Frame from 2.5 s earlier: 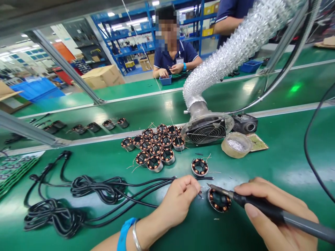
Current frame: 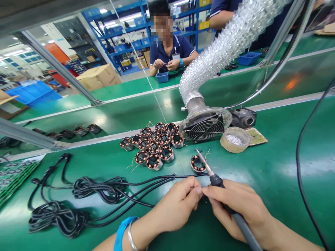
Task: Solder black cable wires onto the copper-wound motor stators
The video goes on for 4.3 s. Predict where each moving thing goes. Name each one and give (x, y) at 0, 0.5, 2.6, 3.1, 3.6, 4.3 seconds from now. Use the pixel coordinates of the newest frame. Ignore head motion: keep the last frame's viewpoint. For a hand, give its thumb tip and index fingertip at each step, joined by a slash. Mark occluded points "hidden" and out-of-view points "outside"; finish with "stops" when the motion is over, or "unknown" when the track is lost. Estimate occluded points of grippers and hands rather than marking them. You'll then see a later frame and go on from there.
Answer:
soldering iron: (230, 208) (265, 217) hidden (257, 220) (236, 222) (239, 218)
black cable: (137, 202) (139, 205) stops
left hand: (204, 187)/(198, 200) (205, 189)/(200, 202) (202, 190)/(200, 205) (204, 191)/(202, 212) (204, 198)/(202, 208) (210, 192)/(200, 206)
right hand: (218, 197)/(205, 194) (249, 209)/(238, 192) unknown

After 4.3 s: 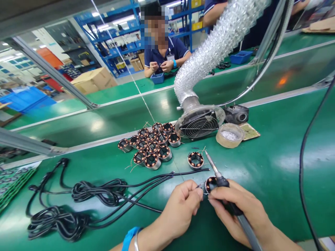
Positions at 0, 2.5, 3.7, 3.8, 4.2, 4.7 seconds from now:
soldering iron: (233, 208) (287, 190) (222, 188) (223, 188) (223, 184) (218, 183)
copper-wound stator: (211, 186) (211, 183) (206, 179) (206, 179) (208, 182) (213, 193)
black cable: (140, 204) (142, 202) (140, 197) (140, 196) (139, 199) (142, 199)
left hand: (206, 186)/(198, 200) (200, 183)/(197, 199) (201, 180)/(195, 189) (201, 180)/(198, 190) (197, 179)/(195, 190) (197, 190)/(200, 196)
right hand: (217, 198)/(212, 197) (259, 166)/(259, 155) (213, 185)/(206, 185) (213, 185)/(206, 184) (211, 184)/(204, 178) (208, 184)/(201, 182)

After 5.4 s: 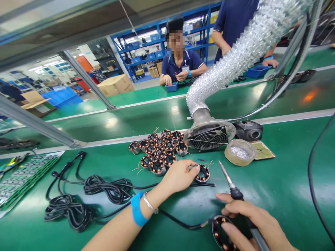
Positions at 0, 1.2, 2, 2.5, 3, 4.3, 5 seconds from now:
soldering iron: (247, 218) (241, 208) (241, 210) (245, 209) (243, 198) (234, 196) (224, 205)
copper-wound stator: (202, 174) (218, 193) (218, 193) (221, 195) (223, 194) (227, 194) hidden
black cable: (147, 186) (156, 186) (155, 186) (148, 205) (120, 167) (141, 194) (147, 198)
left hand: (196, 167)/(196, 170) (211, 200)/(203, 201) (212, 206)/(205, 206) (213, 203)/(210, 208) (80, 156)/(95, 159) (208, 187)/(208, 198) (207, 189)/(204, 199)
right hand: (227, 217)/(226, 207) (223, 203)/(220, 195) (224, 203)/(220, 196) (226, 205)/(222, 197) (223, 201)/(223, 191) (214, 191)/(214, 187) (212, 196)/(204, 195)

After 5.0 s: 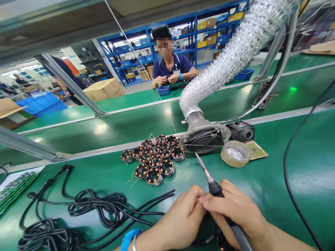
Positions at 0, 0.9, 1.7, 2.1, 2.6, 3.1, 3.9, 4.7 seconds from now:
soldering iron: (228, 216) (238, 207) (263, 204) (261, 205) (259, 221) (263, 218) (235, 205) (237, 205)
left hand: (208, 198)/(205, 208) (210, 193)/(201, 200) (201, 187)/(200, 192) (201, 187)/(201, 193) (202, 188)/(202, 193) (203, 188)/(201, 194) (212, 192)/(205, 203) (209, 191)/(201, 199)
right hand: (214, 205)/(207, 206) (219, 195)/(213, 195) (244, 198)/(236, 193) (242, 198)/(233, 193) (246, 212)/(230, 204) (247, 209)/(234, 203) (219, 195)/(209, 194) (218, 199)/(212, 189)

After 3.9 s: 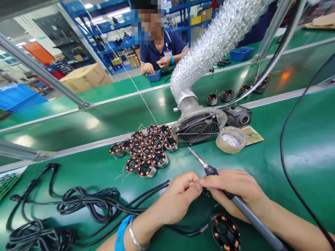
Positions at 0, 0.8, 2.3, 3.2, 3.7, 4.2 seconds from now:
soldering iron: (230, 195) (232, 194) (274, 225) (278, 217) (238, 213) (242, 219)
copper-wound stator: hidden (219, 189) (221, 188) (221, 188) (216, 188) (212, 187)
black cable: (137, 211) (138, 212) (147, 209) (148, 209) (146, 212) (144, 213)
left hand: (206, 182)/(199, 193) (203, 182)/(195, 189) (201, 181)/(197, 193) (202, 180)/(198, 193) (204, 186)/(201, 204) (207, 188)/(201, 203)
right hand: (214, 184)/(202, 185) (212, 188)/(206, 179) (252, 213)/(240, 207) (257, 209)/(247, 196) (217, 192)/(207, 197) (220, 199)/(210, 202)

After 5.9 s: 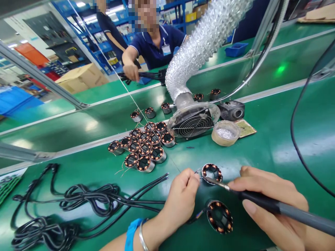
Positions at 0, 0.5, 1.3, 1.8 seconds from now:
soldering iron: (267, 204) (270, 210) (253, 175) (226, 184)
left hand: (197, 173)/(195, 186) (197, 174)/(195, 188) (198, 174)/(196, 188) (204, 178)/(196, 183)
right hand: (245, 198)/(232, 191) (249, 203)/(233, 196) (238, 156)/(230, 144) (211, 176)/(203, 176)

